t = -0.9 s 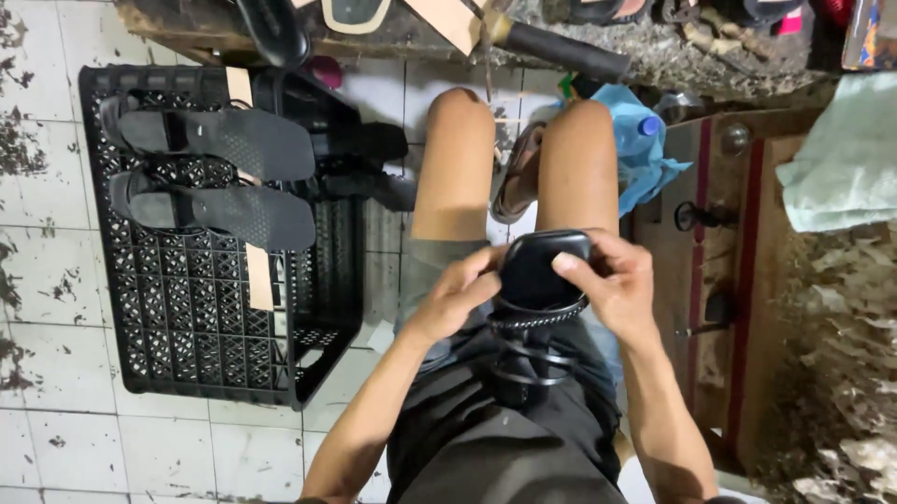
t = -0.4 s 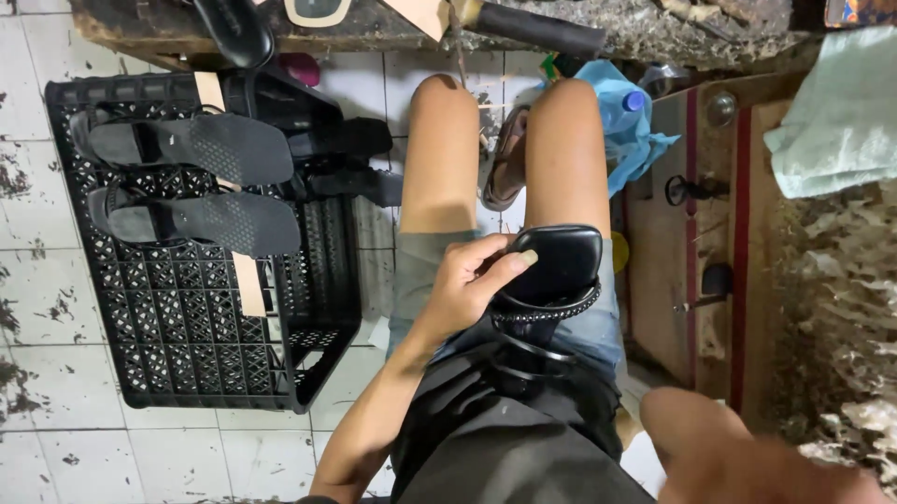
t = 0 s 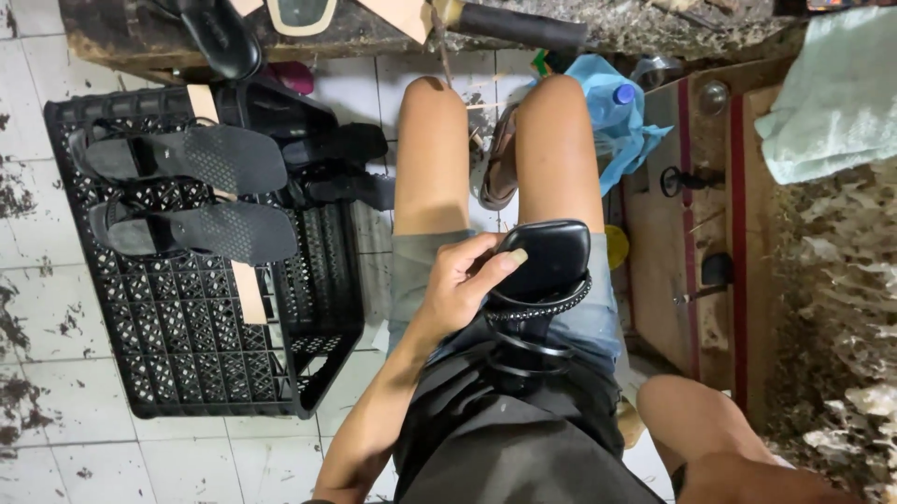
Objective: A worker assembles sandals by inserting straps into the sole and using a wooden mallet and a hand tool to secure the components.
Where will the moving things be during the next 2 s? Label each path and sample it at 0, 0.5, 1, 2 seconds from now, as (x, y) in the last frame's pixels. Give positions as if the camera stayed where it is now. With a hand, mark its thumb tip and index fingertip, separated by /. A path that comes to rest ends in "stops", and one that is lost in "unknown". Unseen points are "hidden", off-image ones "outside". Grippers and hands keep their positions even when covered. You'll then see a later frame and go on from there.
black strappy sandal: (538, 294) (536, 314) (548, 314) outside
left hand: (519, 256)/(520, 261) (515, 269)/(515, 273) (523, 282)/(533, 267) outside
right hand: (751, 281)/(766, 278) (553, 262)/(558, 227) (571, 247)/(573, 232) (450, 190)/(443, 185)

